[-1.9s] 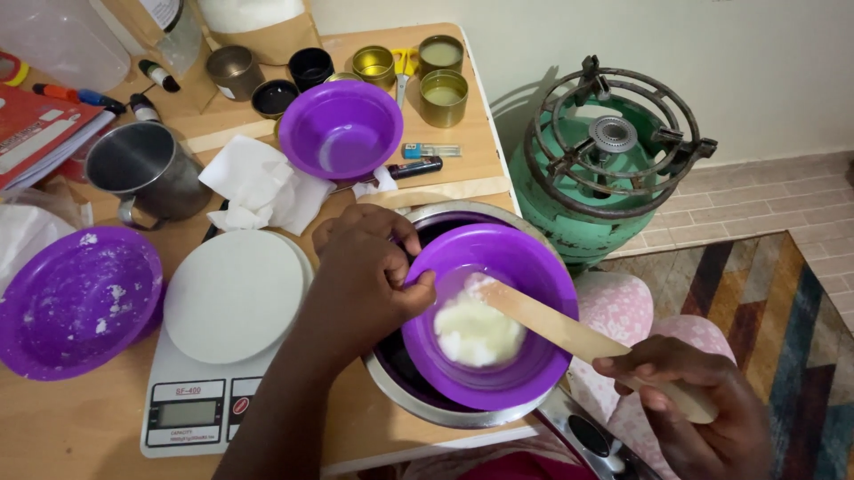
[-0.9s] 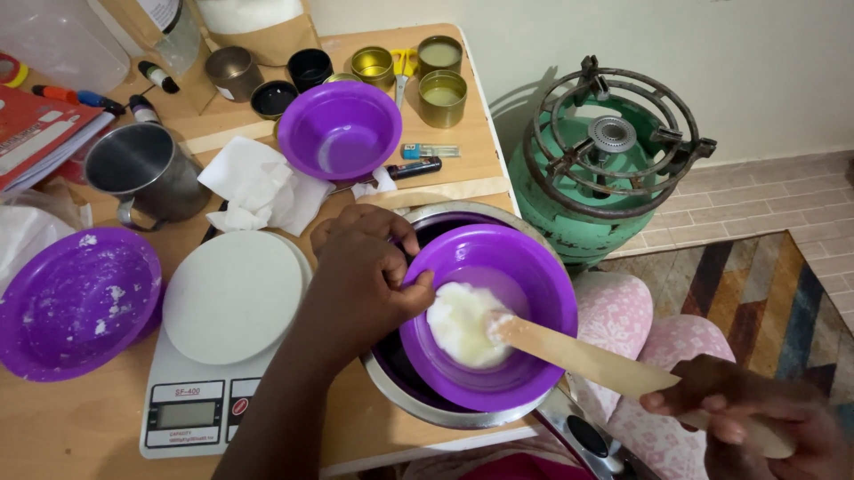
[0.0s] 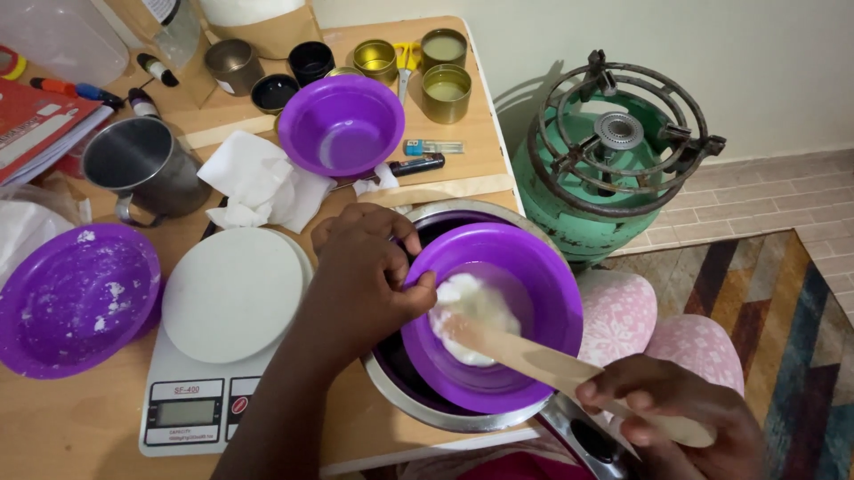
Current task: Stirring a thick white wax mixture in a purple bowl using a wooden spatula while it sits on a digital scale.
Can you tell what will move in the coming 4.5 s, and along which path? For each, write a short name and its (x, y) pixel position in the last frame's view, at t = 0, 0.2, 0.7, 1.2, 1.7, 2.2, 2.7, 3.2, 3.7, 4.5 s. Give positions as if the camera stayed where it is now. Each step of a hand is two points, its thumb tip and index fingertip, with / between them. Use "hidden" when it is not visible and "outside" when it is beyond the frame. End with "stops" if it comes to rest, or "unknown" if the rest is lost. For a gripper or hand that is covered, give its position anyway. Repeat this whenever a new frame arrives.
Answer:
wooden spatula: (576, 377) (572, 359) (636, 355) (666, 391) (653, 408) (649, 411) (661, 407) (626, 393) (615, 392) (612, 395)
right hand: (637, 424)/(639, 402) (622, 415)/(636, 396) (698, 409)/(725, 390) (750, 445)/(732, 428) (757, 452)/(715, 428) (729, 449)/(688, 433) (751, 441)/(733, 441) (728, 446)/(688, 402) (712, 444)/(658, 407) (697, 449)/(641, 411)

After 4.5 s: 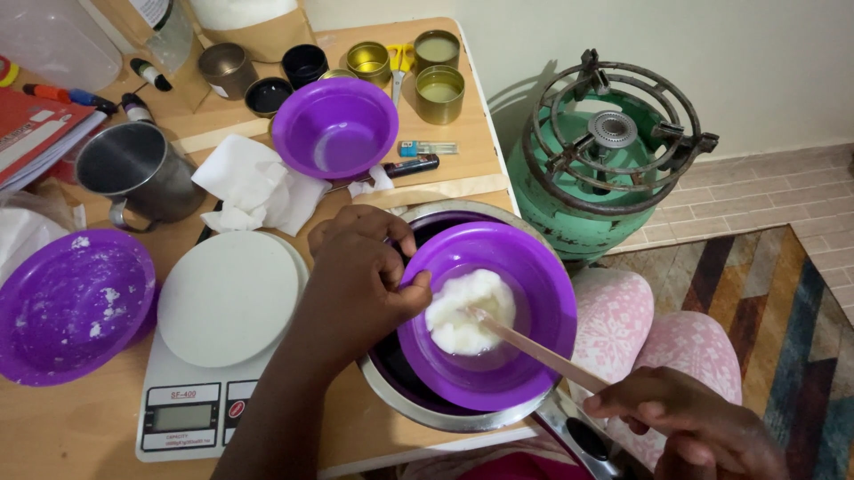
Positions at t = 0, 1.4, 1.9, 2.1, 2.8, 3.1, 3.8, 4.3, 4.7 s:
wooden spatula: (607, 392) (651, 395) (587, 423) (588, 419) (596, 368) (590, 374) (580, 315) (633, 333) (640, 361)
right hand: (692, 445)/(636, 408) (751, 430)/(700, 403) outside/(597, 478) outside/(577, 463) (692, 467)/(665, 416) (669, 455)/(638, 408) (618, 352)/(634, 321) (688, 343)/(705, 327) (707, 371)/(705, 360)

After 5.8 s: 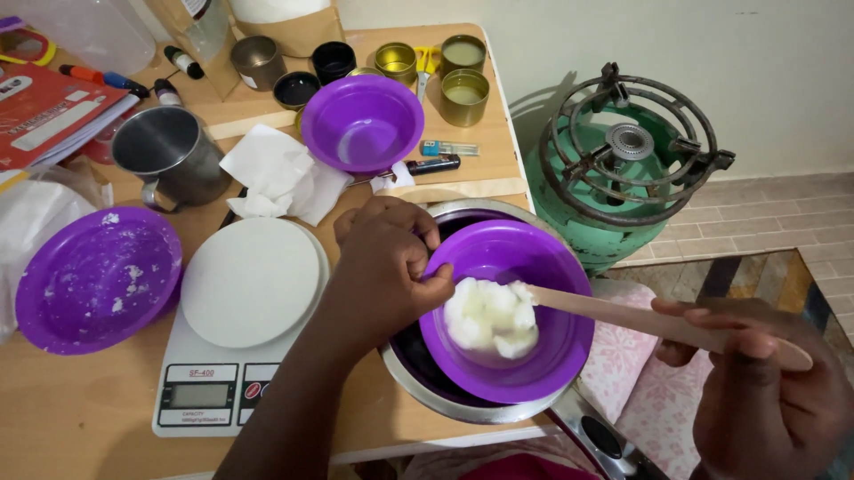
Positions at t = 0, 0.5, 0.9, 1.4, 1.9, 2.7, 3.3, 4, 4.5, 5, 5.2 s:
wooden spatula: (662, 325) (662, 316) (678, 346) (618, 419) (601, 392) (667, 359) (666, 328) (667, 391) (654, 355) (641, 400) (612, 392)
right hand: (763, 335)/(696, 328) (773, 301)/(712, 310) (803, 364)/(723, 356) outside/(684, 455) (659, 473)/(621, 427) (761, 413)/(703, 363) (776, 311)/(719, 320) (808, 421)/(729, 388) (774, 385)/(708, 352) (755, 462)/(683, 420) (708, 438)/(638, 411)

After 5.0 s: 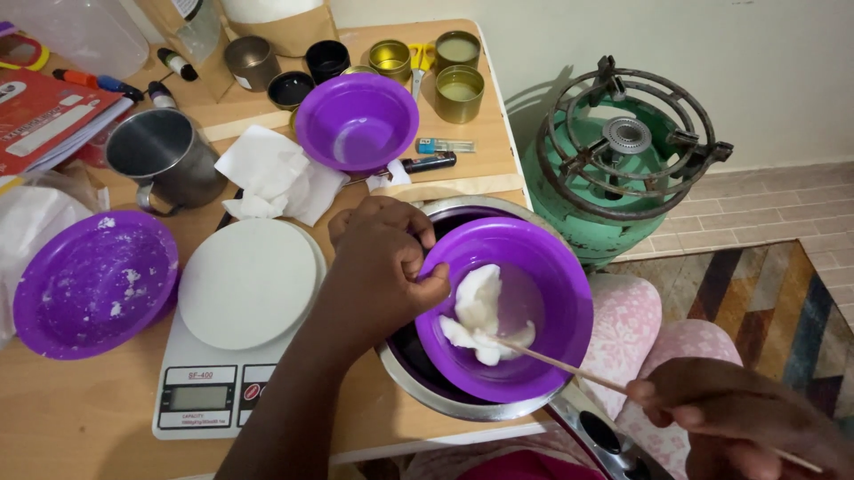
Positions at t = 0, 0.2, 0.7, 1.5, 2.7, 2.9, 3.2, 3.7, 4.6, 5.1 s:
wooden spatula: (636, 395) (607, 387) (621, 384) (626, 383) (663, 344) (632, 326) (647, 335) (663, 350) (618, 345) (590, 364)
right hand: (751, 455)/(680, 414) (703, 432)/(634, 406) (684, 430)/(625, 394) (718, 425)/(654, 394) (748, 380)/(755, 358) (698, 364)/(698, 339) (696, 360)/(705, 348) (762, 392)/(715, 364) (690, 368)/(657, 362) (613, 410)/(580, 371)

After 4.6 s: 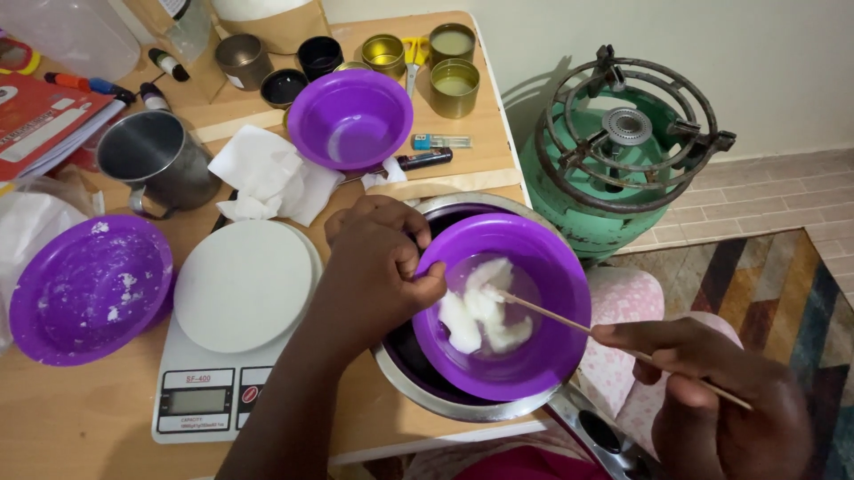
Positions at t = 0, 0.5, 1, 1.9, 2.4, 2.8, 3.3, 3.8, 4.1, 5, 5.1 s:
wooden spatula: (615, 344) (589, 361) (653, 346) (619, 334) (594, 351) (629, 353) (639, 358) (626, 358) (618, 364) (647, 325) (656, 324)
right hand: (688, 368)/(655, 361) (614, 407)/(579, 368) (758, 391)/(713, 363) (692, 356)/(646, 351) (665, 396)/(630, 393) (700, 396)/(662, 385) (740, 382)/(698, 362) (712, 388)/(672, 367) (696, 395)/(660, 376) (749, 351)/(705, 330) (770, 350)/(724, 323)

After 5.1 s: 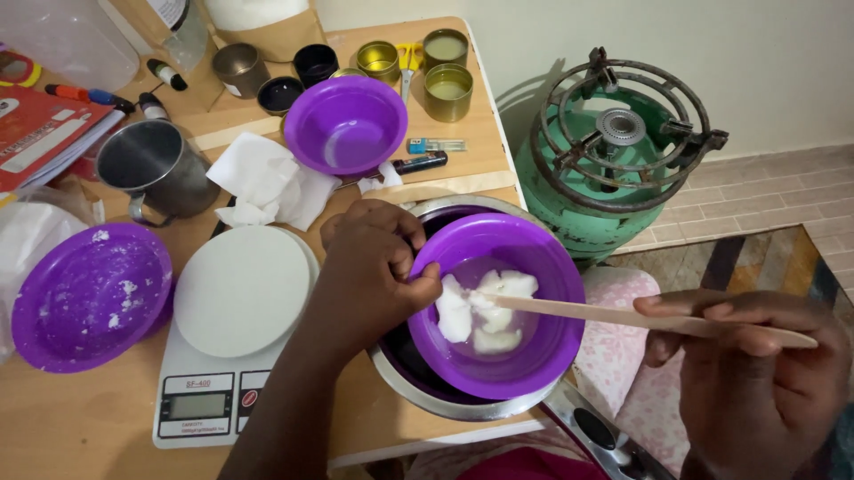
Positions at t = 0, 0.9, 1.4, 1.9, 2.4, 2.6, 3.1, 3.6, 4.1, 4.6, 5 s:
wooden spatula: (645, 319) (601, 338) (593, 338) (599, 332) (596, 329) (616, 329) (612, 324) (605, 327) (603, 326) (623, 334) (610, 310)
right hand: (752, 341)/(710, 317) (691, 362)/(655, 344) (669, 368)/(644, 342) (671, 355)/(655, 346) (658, 354)/(648, 351) (686, 355)/(670, 346) (688, 339)/(668, 331) (687, 342)/(671, 335) (674, 330)/(657, 336) (698, 360)/(686, 340) (693, 307)/(675, 307)

